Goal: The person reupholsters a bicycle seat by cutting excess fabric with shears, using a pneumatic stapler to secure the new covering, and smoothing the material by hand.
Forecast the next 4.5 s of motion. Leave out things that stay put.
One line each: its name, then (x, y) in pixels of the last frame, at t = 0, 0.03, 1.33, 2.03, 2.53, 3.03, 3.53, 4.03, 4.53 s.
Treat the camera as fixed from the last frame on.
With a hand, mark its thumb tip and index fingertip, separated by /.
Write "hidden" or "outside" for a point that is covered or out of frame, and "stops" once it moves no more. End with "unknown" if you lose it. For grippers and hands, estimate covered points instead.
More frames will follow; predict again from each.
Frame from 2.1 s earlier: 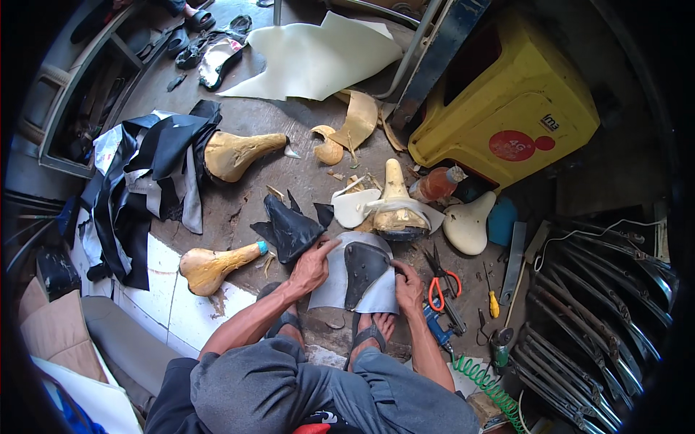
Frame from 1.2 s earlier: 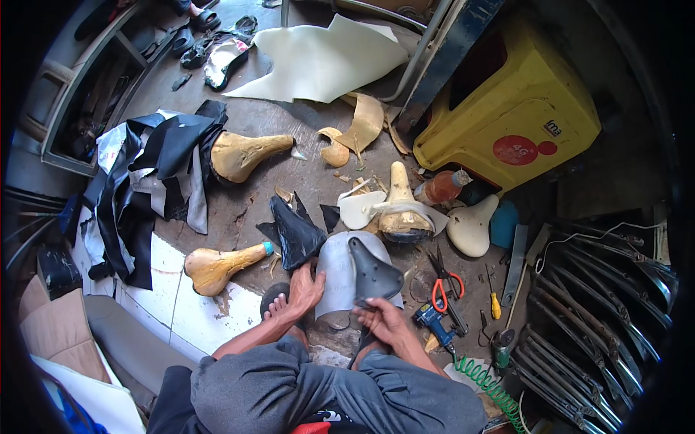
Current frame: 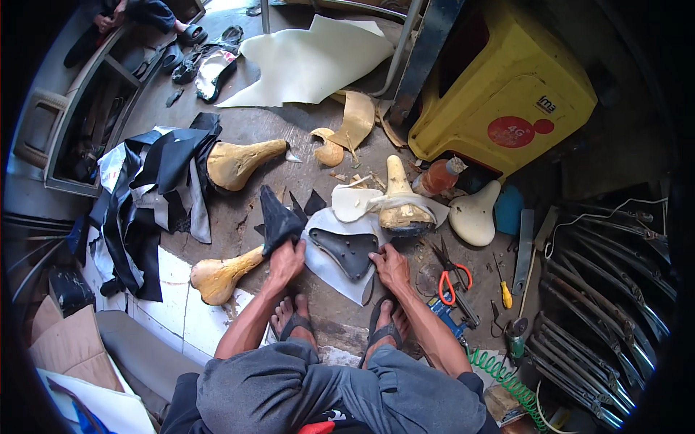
black plastic saddle base: (347, 250) (347, 250) (345, 267) (347, 269) (347, 267) (347, 264) (353, 265) stops
black vinyl cover with grey backing: (343, 260) (343, 261) (351, 256) (353, 257) (354, 256) (357, 255) (361, 257) (355, 255) (356, 253)
left hand: (310, 247)/(300, 243) (308, 246)/(298, 241) (339, 292)/(348, 259) (345, 294)/(348, 258) (343, 293)/(344, 253) (341, 289)/(343, 250) (346, 289)/(350, 250) stops
right hand: (372, 255)/(381, 254) (373, 255)/(381, 253) (368, 235)/(368, 237) (368, 268)/(377, 262) (372, 263)/(376, 262) (378, 262)/(383, 259) (379, 262)/(383, 259) (374, 265)/(378, 259) (370, 270)/(383, 251)

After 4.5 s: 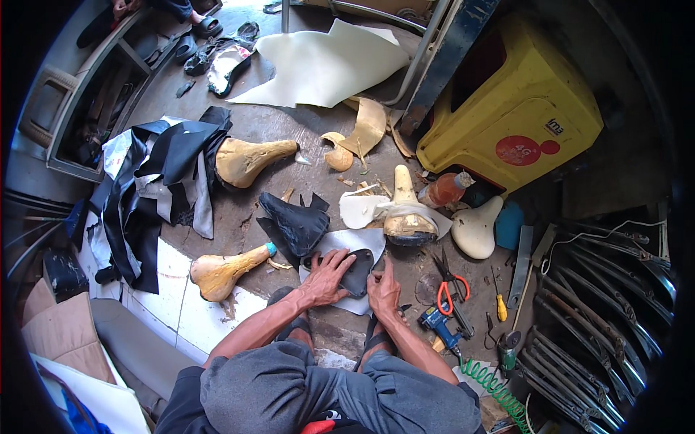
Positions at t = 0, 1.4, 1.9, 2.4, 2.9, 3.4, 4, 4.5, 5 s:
black plastic saddle base: (354, 271) (375, 277) (389, 280) (391, 280) (399, 286) (385, 274) hidden hidden hidden
black vinyl cover with grey backing: (358, 258) (404, 260) (412, 285) (405, 305) (407, 307) (409, 270) (389, 241) (363, 227) (351, 221)
blue pneumatic stapler: (439, 327) (458, 321) (458, 315) (457, 318) (454, 320) (471, 326) (431, 367) stops
left hand: (346, 294)/(356, 258) (364, 306)/(401, 288) (368, 316)/(414, 302) (372, 318)/(418, 297) (380, 313)/(408, 300) (384, 308)/(413, 277) (360, 249)/(382, 221) (331, 238)/(345, 202) (317, 238)/(336, 200)
right hand: (371, 276)/(385, 258) (455, 341)/(458, 336) (463, 330)/(463, 307) (461, 332)/(461, 310) (460, 331)/(464, 316) (465, 345)/(472, 338) (421, 289)/(424, 263) (423, 263)/(421, 263) (405, 267)/(401, 263)

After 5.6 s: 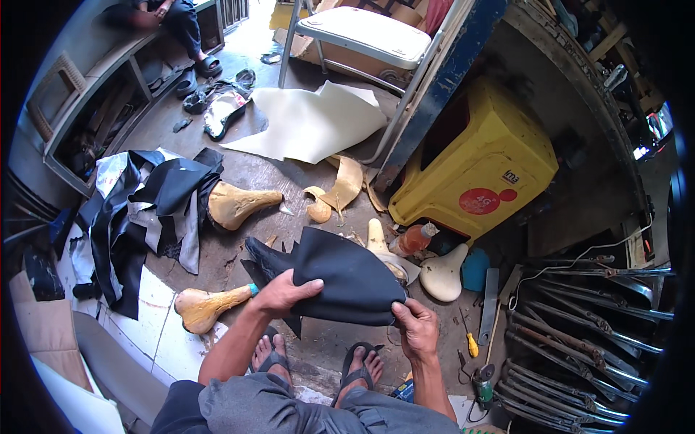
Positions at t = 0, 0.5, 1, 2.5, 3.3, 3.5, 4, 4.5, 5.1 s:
black vinyl cover with grey backing: (343, 280) (353, 286) (354, 284) (354, 296) (368, 337) (375, 331) (374, 332) (386, 335) (372, 334)
left hand: (314, 278)/(326, 272) (326, 286)/(333, 275) (334, 295)/(333, 277) (333, 303)/(337, 285) (375, 320)/(374, 306) (377, 313)/(376, 302) (374, 317)/(369, 311) (379, 332)/(381, 321) (374, 323)/(372, 314)
right hand: (397, 304)/(394, 295) (411, 294)/(408, 288) (410, 292)/(411, 289) (409, 293)/(409, 289) (383, 314)/(383, 311) (388, 308)/(388, 304) (385, 314)/(387, 312) (385, 319)/(382, 322) (384, 324)/(388, 314)

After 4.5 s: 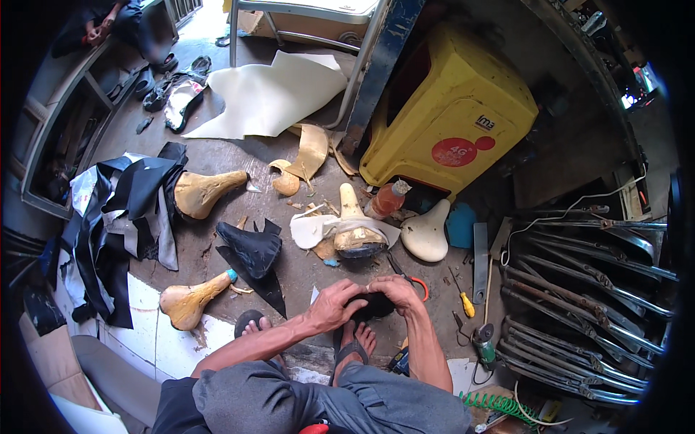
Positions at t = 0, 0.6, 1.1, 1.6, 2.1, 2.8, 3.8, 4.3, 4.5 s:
black vinyl cover with grey backing: (371, 305) (356, 306) (355, 309) (350, 307) (338, 289) stops
blue pneumatic stapler: (400, 361) (400, 361) (400, 361) (400, 361) (407, 357) (388, 326) (373, 316) (372, 316) (381, 316)
left hand: (362, 302)/(364, 291) (357, 293)/(354, 283) (357, 297)/(354, 288) (354, 308)/(353, 299) (354, 323)/(357, 317) (355, 322)/(355, 318) (350, 321)/(351, 316) stops
right hand: (368, 288)/(366, 290) (367, 294)/(369, 282) (366, 297)/(364, 287) (365, 308)/(363, 293) (406, 370)/(421, 355) (387, 342)/(392, 331) (373, 331)/(381, 326) (374, 329)/(379, 320) (382, 334)/(389, 325)

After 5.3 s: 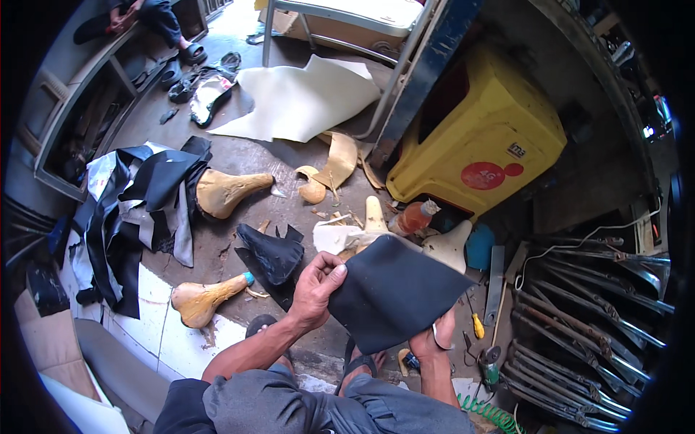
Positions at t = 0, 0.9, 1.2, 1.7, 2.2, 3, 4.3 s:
black vinyl cover with grey backing: (395, 291) (359, 290) (353, 305) (354, 306) (354, 305) (354, 303) (350, 297)
orange-handled shears: (423, 301) (423, 301) (410, 321) (409, 333) (409, 358) (402, 362) (417, 329)
left hand: (343, 270)/(342, 267) (368, 322)/(367, 316) (366, 347)/(373, 340) (360, 345)/(368, 335) (360, 345)/(368, 336) (363, 346)/(369, 334) (367, 333)/(368, 328)
right hand: (453, 297)/(429, 279) (411, 300)/(425, 290) (414, 303)/(421, 294) (409, 332)/(412, 326) (385, 347)/(386, 347) (379, 340)/(387, 342) (383, 338)/(385, 331)

